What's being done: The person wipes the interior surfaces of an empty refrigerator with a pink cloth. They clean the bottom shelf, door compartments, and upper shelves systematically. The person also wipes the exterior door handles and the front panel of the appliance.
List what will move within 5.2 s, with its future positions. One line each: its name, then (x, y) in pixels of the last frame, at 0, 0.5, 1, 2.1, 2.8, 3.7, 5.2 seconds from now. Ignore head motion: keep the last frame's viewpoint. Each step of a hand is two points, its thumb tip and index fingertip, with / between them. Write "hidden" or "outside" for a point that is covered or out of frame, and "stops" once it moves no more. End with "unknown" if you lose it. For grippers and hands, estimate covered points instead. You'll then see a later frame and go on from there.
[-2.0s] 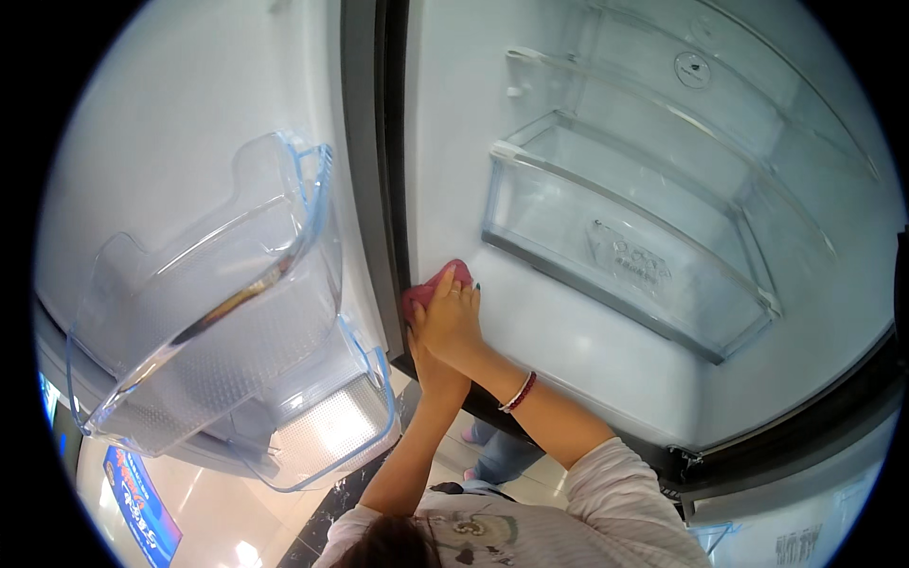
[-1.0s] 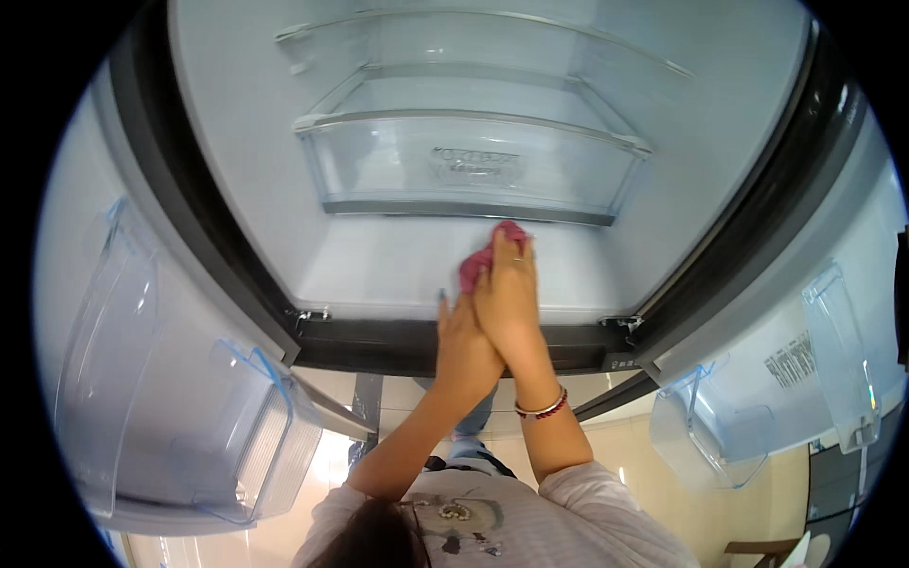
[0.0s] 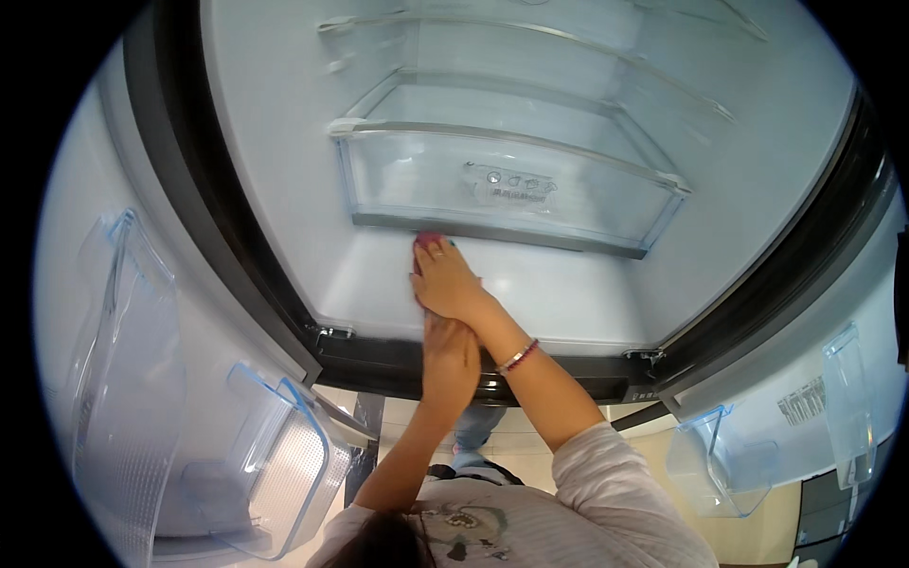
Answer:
pink cloth: (428, 250) (363, 251) (354, 318) (441, 279) (356, 289) (517, 360) (474, 386)
left hand: (468, 333)/(472, 321) (401, 340)/(403, 334) (408, 400)/(406, 399) (458, 312)/(449, 280) (379, 315)/(367, 285) (532, 396)/(542, 371) (490, 409)/(481, 396)
right hand: (411, 279)/(418, 249) (341, 289)/(349, 255) (363, 337)/(353, 315) (458, 278)/(472, 248) (372, 278)/(378, 250) (547, 391)/(560, 366) (522, 410)/(515, 404)

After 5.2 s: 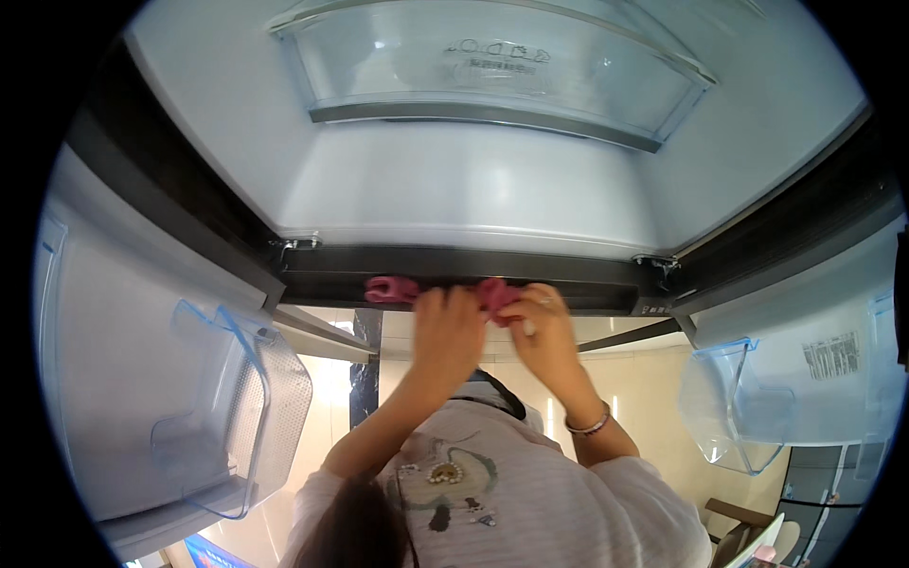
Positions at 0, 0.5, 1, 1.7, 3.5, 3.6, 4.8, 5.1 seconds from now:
pink cloth: (462, 293) (525, 297) (471, 295) (387, 304) (514, 291) (509, 290) (455, 332) (463, 295)
left hand: (481, 319)/(471, 304) (475, 303)/(462, 284) (397, 303)/(399, 290) (319, 295)/(303, 287) (505, 316)/(497, 287) (498, 315)/(490, 284) (383, 358)/(371, 350) (389, 306)/(384, 286)
right hand: (518, 320)/(509, 313) (595, 316)/(588, 310) (551, 318)/(538, 312) (471, 334)/(456, 324) (523, 303)/(533, 304) (514, 303)/(527, 305) (532, 322)/(546, 328) (538, 302)/(547, 302)

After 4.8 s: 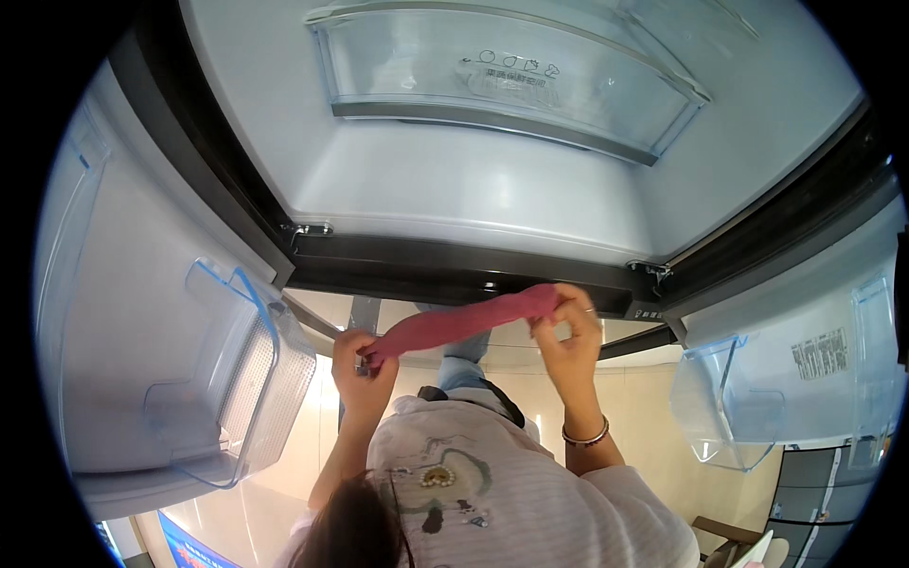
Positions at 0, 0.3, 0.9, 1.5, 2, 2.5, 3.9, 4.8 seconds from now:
pink cloth: (457, 322) (466, 289) (468, 295) (450, 357) (481, 382) (563, 429) (649, 478) (687, 460)
silver fridge door with blue bins and price sticker: (107, 291) (107, 291) (107, 291) (107, 291) (75, 264) (63, 249) outside outside
left hand: (385, 346)/(374, 335) (394, 296)/(390, 276) (451, 320)/(451, 299) (303, 503)/(300, 480) (172, 452)/(159, 434) (206, 473)/(186, 446) (440, 311)/(383, 329) (477, 238)/(448, 228)
right hand: (531, 317)/(544, 323) (537, 301)/(545, 301) (469, 304)/(481, 299) (459, 318)/(445, 316) (491, 353)/(479, 344) (572, 411)/(563, 404) (664, 465)/(657, 459) (699, 447)/(726, 425)

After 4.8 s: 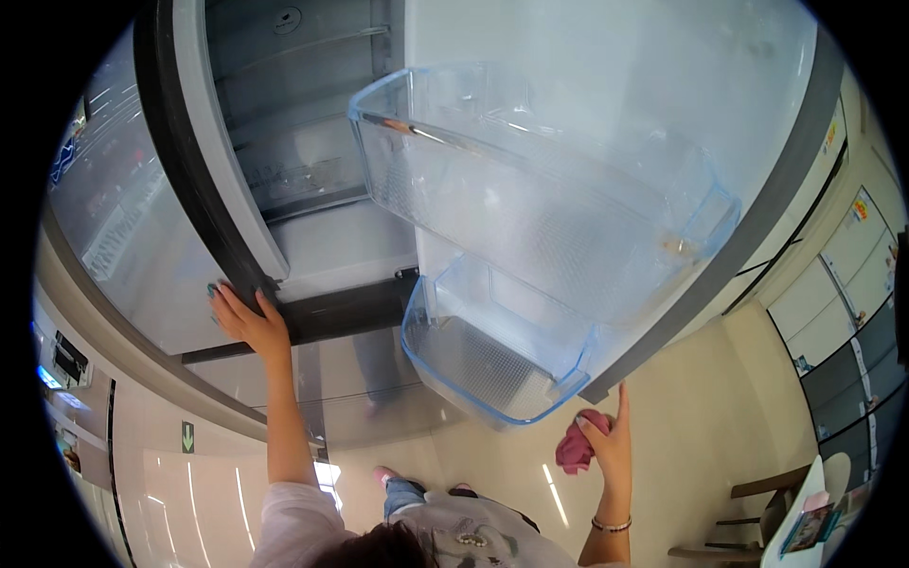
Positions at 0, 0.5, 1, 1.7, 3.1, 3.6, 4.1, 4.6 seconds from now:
pink cloth: (579, 442) (568, 419) (577, 421) (484, 497) (328, 501) (313, 440) (301, 471) (312, 478)
silver fridge door with blue bins and price sticker: (149, 185) (137, 224) stops
silver fridge door with blue bins: (596, 163) (587, 169) (597, 150) (533, 174) (344, 180) (338, 228) stops
left hand: (255, 292)/(222, 288) (262, 393)/(250, 375) (250, 426)/(246, 416) (266, 459)/(255, 448) (290, 303)/(294, 280) (303, 451)/(305, 410) (295, 474)/(298, 452) (204, 485)/(209, 470)
right hand: (583, 422)/(621, 386) (563, 397)/(583, 359) (585, 396)/(608, 351) (479, 483)/(525, 433) (318, 490)/(328, 461) (328, 432)/(329, 416) (297, 486)/(303, 445) (316, 483)/(324, 457)

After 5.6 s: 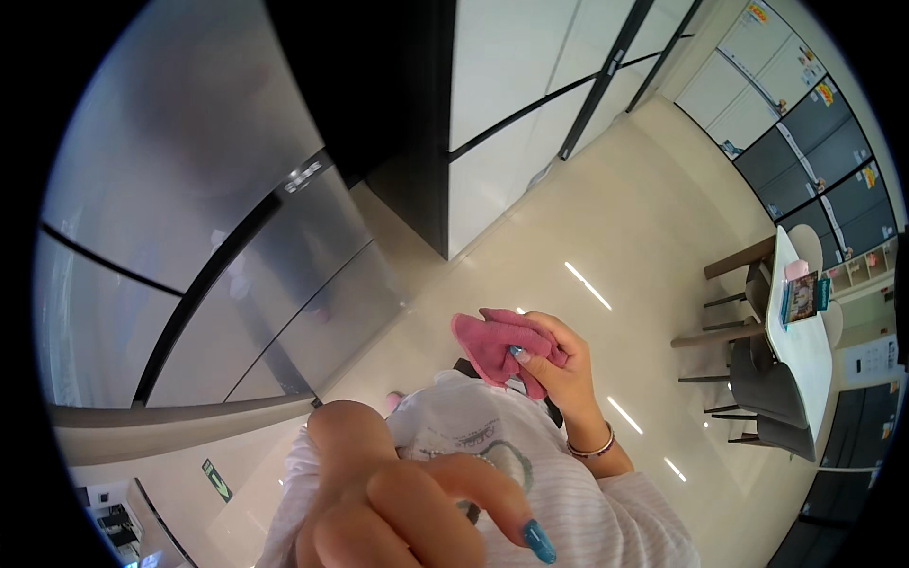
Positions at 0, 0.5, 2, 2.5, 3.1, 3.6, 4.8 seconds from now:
pink cloth: (500, 348) (627, 305) (576, 121) (543, 142) (528, 157) (546, 142) (546, 123)
white fridge door with gray bin: (596, 35) (596, 35) (596, 35) (596, 35) (596, 35) (596, 35) outside
left hand: outside (750, 441)/(704, 401) (569, 120)/(563, 122) (524, 152)/(521, 155) (491, 182)/(491, 176) (513, 134)/(507, 132) (530, 129)/(522, 124)
right hand: (517, 355)/(517, 320) (638, 314)/(637, 289) (584, 111)/(575, 112) (558, 138)/(551, 136) (549, 150)/(550, 154) (550, 137)/(549, 146) (543, 109)/(542, 110)

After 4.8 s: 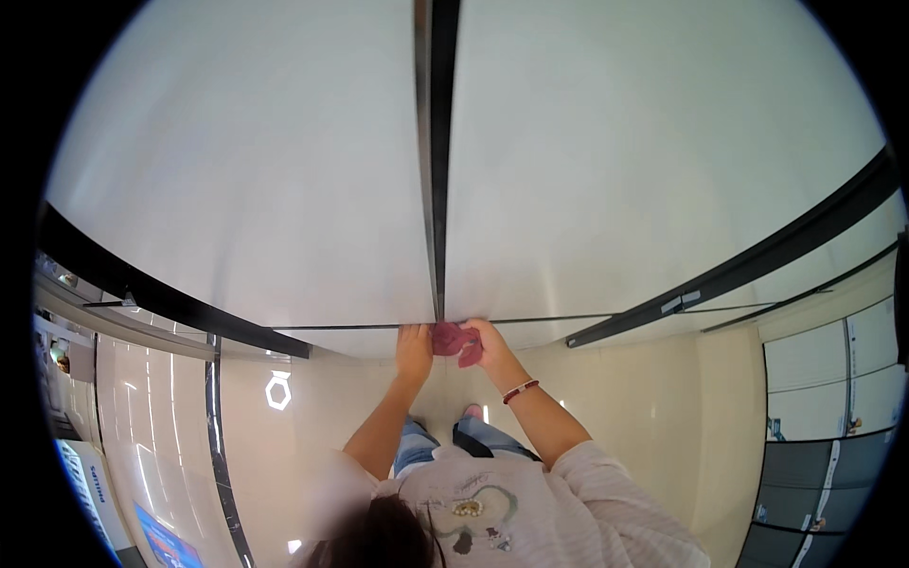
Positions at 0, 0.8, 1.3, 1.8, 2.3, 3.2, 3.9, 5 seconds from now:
pink cloth: (454, 341) (471, 386) (520, 432) (587, 464) (635, 440) (637, 435) (605, 432) (655, 463)
white fridge door with gray bin: (639, 156) (737, 348) (804, 364) (817, 361) (817, 333) (814, 359) stops
left hand: (429, 333)/(428, 320) (446, 347)/(449, 343) (510, 418)/(517, 407) (596, 458)/(606, 454) (623, 458)/(639, 451) (623, 418)/(633, 414) (621, 410)/(624, 380) (609, 448)/(609, 443)
right hand: (462, 322)/(459, 322) (508, 387)/(500, 389) (569, 430)/(556, 426) (626, 442)/(615, 436) (651, 438)/(640, 432) (652, 463)/(642, 465) (591, 458)/(581, 453) (690, 495)/(685, 491)

